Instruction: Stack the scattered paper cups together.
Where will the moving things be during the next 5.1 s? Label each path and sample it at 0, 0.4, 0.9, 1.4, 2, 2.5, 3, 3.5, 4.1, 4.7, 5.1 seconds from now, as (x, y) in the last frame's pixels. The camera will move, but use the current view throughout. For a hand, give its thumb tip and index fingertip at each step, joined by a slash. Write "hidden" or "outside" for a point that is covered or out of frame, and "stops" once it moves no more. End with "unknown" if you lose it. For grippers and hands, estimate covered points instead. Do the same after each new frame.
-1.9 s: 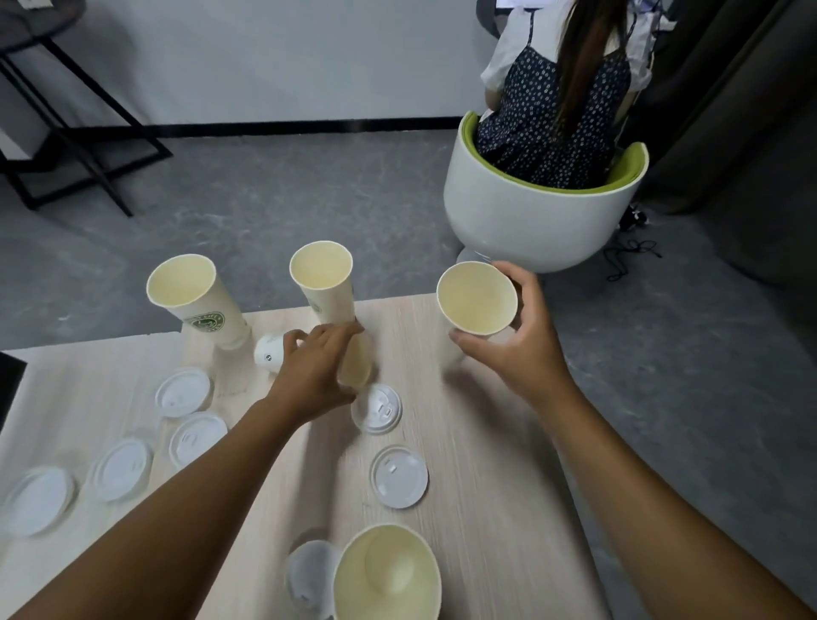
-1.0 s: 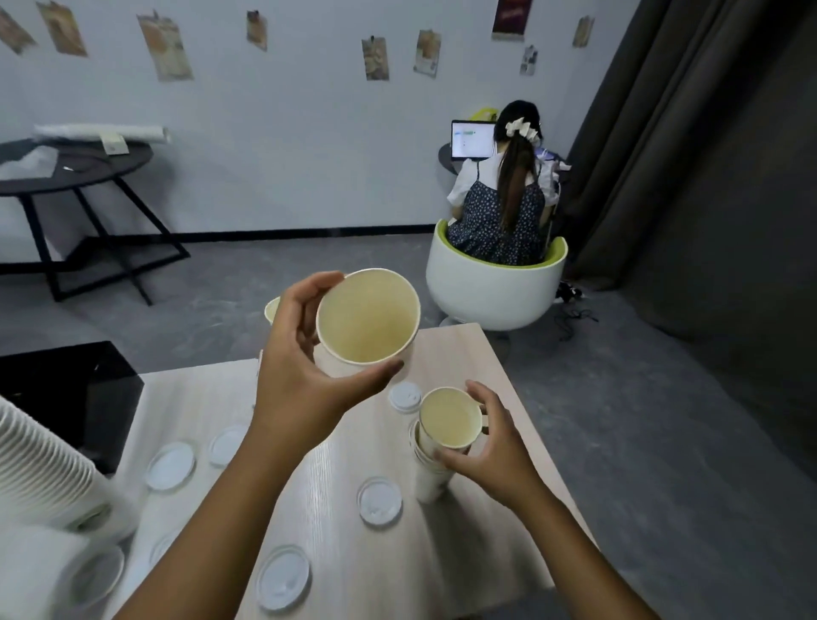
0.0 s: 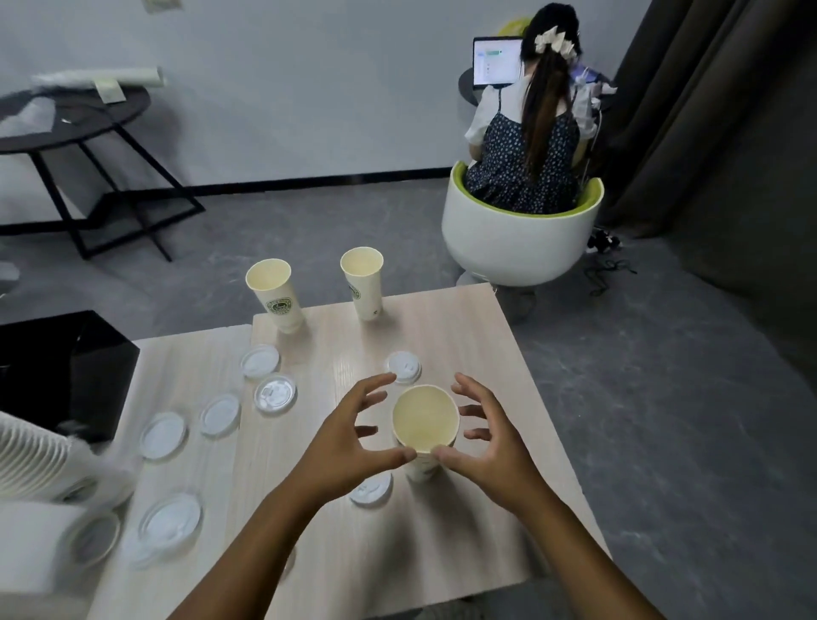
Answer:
short stack of paper cups: (424, 450) (427, 436) (359, 417) outside outside outside hidden hidden hidden hidden hidden
paper cup: (276, 294) (276, 294) (276, 294) (276, 294) (276, 294) (276, 294) (276, 294) (276, 294) (275, 284) (283, 295) (234, 296)
paper cup: (364, 281) (364, 281) (364, 281) (364, 281) (364, 281) (364, 281) (364, 281) (364, 281) (367, 279) (350, 254) (247, 210)
left hand: (420, 453)/(397, 373) (422, 448)/(401, 392) (311, 476)/(279, 402) outside outside outside outside (208, 360)/(157, 311) (288, 296)/(253, 257) (298, 302)/(265, 269) (250, 309)/(212, 263)
right hand: (429, 450)/(456, 377) (427, 452)/(440, 390) (319, 491)/(336, 379) outside outside outside outside (299, 348)/(315, 304) (349, 289)/(377, 244) (330, 259)/(351, 218) (218, 226)/(243, 153)

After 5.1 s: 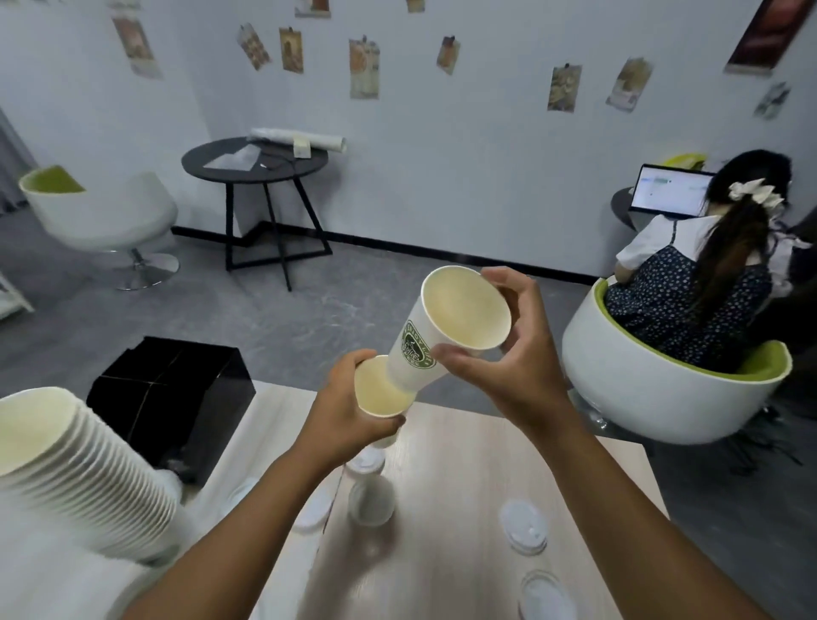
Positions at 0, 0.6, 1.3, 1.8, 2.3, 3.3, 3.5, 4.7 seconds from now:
paper cup: (382, 394) outside outside outside outside outside hidden hidden
paper cup: (447, 326) outside outside outside outside outside outside hidden
left hand: (402, 424)/(380, 359) outside unknown
right hand: (434, 354)/(481, 278) outside unknown

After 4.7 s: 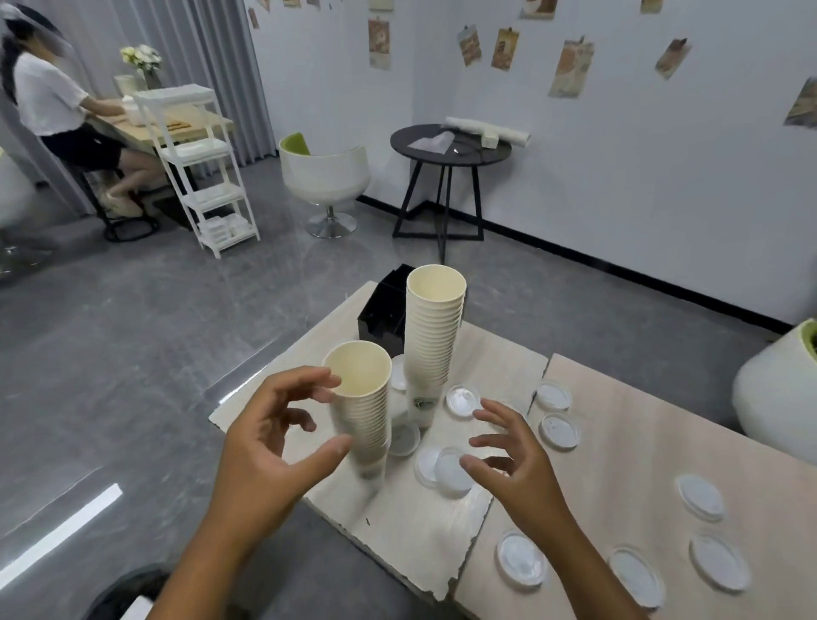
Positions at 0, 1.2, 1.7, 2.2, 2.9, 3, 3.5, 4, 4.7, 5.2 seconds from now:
tall stack of paper cups: (361, 407) (352, 390) (321, 361) (282, 269) (366, 176) (371, 176) (394, 221) (400, 233) (401, 239) (401, 239)
left hand: (342, 439)/(326, 376) (341, 421)/(319, 349) (319, 399)/(310, 328) (287, 278)/(272, 222) (365, 178)/(373, 135) (370, 175)/(378, 133) (389, 225)/(395, 190) (387, 236)/(395, 197) (311, 335)/(325, 290) (399, 341)/(402, 276)
right hand: (460, 458)/(481, 404) (358, 435)/(393, 366) (324, 409)/(364, 347) (298, 284)/(323, 227) (369, 173)/(400, 139) (374, 172)/(405, 140) (390, 221)/(418, 199) (387, 237)/(428, 221) (320, 345)/(359, 311) (415, 341)/(472, 301)

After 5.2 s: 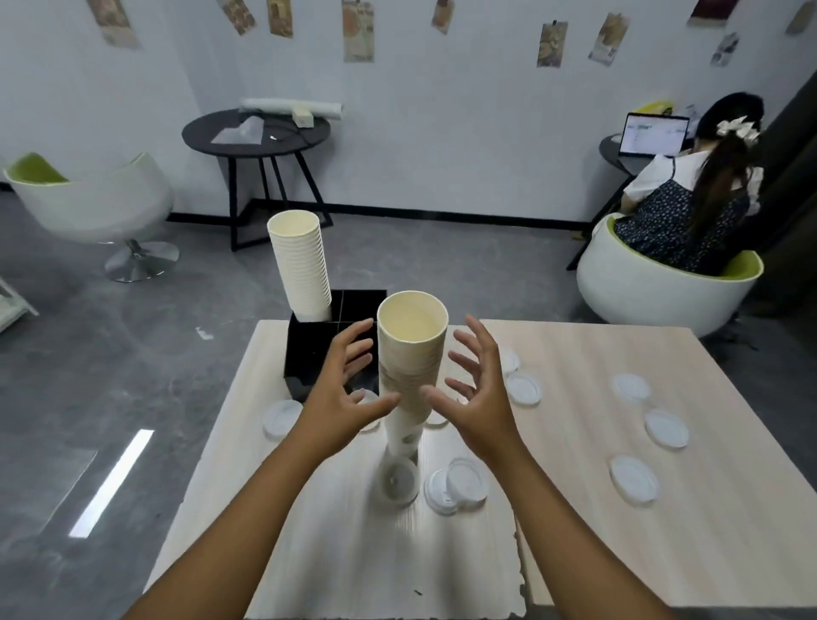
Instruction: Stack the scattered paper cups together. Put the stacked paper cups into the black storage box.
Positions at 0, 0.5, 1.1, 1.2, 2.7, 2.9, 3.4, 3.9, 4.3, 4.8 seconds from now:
tall stack of paper cups: (408, 368) (404, 357) (346, 176) (340, 190) (363, 263) (364, 264) (364, 265) stops
left hand: (403, 399)/(372, 323) (407, 365)/(381, 298) (335, 155)/(304, 87) (332, 164)/(301, 105) (353, 236)/(338, 217) (356, 236)/(339, 218) (355, 230)/(342, 212) (346, 263)/(328, 241) (311, 389)/(296, 354) (226, 555)/(202, 510)
right hand: (422, 391)/(465, 321) (407, 361)/(432, 297) (340, 150)/(378, 79) (332, 161)/(368, 97) (362, 227)/(370, 203) (365, 227)/(373, 205) (367, 224)/(377, 204) (369, 257)/(391, 218) (345, 387)/(349, 342) (277, 534)/(277, 466)

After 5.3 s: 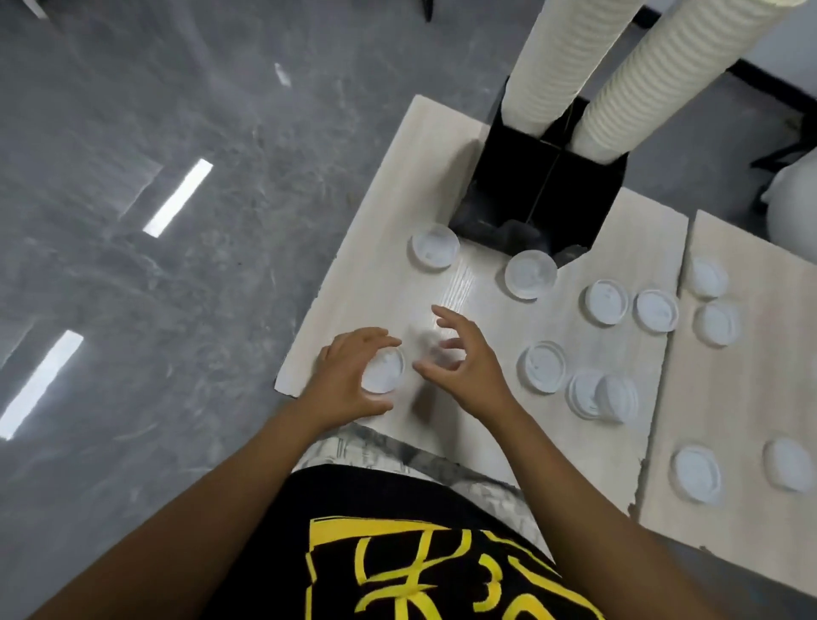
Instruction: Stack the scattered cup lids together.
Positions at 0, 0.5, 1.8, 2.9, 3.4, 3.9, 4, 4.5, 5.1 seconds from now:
white plastic cup lid: (382, 368) (383, 305) (384, 306) (495, 382) stops
white plastic cup lid: (434, 247) (434, 247) (387, 301) (501, 376) (501, 376) hidden hidden hidden hidden
white plastic cup lid: (544, 367) (544, 367) (544, 367) (544, 367) (556, 361) (514, 367) (502, 372) stops
white plastic cup lid: (530, 275) (530, 275) (530, 275) (530, 275) (530, 275) (530, 275) (530, 275) (530, 275) (533, 299)
left hand: (393, 406)/(397, 342) (399, 330)/(391, 270) (374, 331)/(368, 278) (508, 367)/(522, 323) (539, 374)/(557, 335) (501, 386)/(507, 340) (489, 390)/(493, 347) (501, 287)/(499, 267) (513, 288)/(516, 270)
right hand: (415, 363)/(435, 307) (430, 291)/(459, 251) (370, 327)/(401, 278) (530, 392)/(576, 365) (544, 376)/(586, 352) (501, 392)/(537, 351) (491, 394)/(523, 355) (552, 313)/(569, 300) (557, 305)/(561, 301)

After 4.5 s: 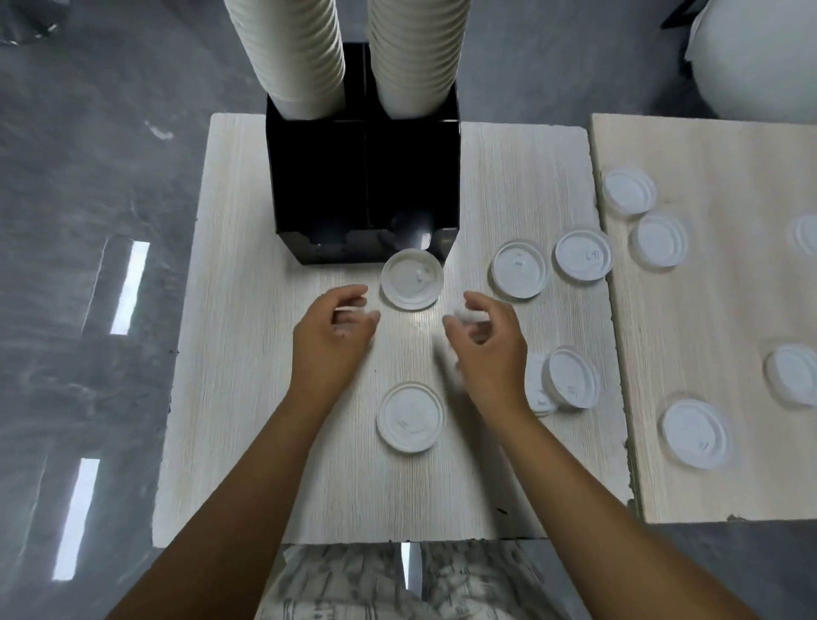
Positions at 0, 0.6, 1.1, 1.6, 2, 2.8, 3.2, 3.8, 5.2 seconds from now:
white plastic cup lid: (412, 279) (415, 314) (410, 421) (425, 428) stops
white plastic cup lid: (572, 377) (572, 377) (572, 377) (572, 377) (568, 377) (522, 267) (513, 269) (531, 275) (542, 311)
white plastic cup lid: (520, 268) (520, 268) (520, 268) (520, 268) (520, 268) (520, 268) (519, 267) (540, 273) (555, 312)
white plastic cup lid: (582, 254) (582, 254) (582, 254) (582, 254) (582, 254) (582, 254) (582, 254) (587, 249) (598, 294)
left hand: (374, 314)/(365, 289) (381, 315)/(377, 291) (376, 423)/(373, 395) (427, 411)/(427, 374) (535, 387)/(533, 357) (506, 271)/(498, 251) (516, 258)/(502, 241) (527, 271)/(521, 253) (554, 321)/(566, 289)
right hand: (448, 319)/(464, 294) (446, 310)/(449, 303) (444, 423)/(443, 425) (543, 424)/(548, 419) (605, 391)/(612, 397) (565, 265)/(567, 267) (541, 266)/(550, 258) (584, 268)/(593, 260) (656, 291)/(658, 270)

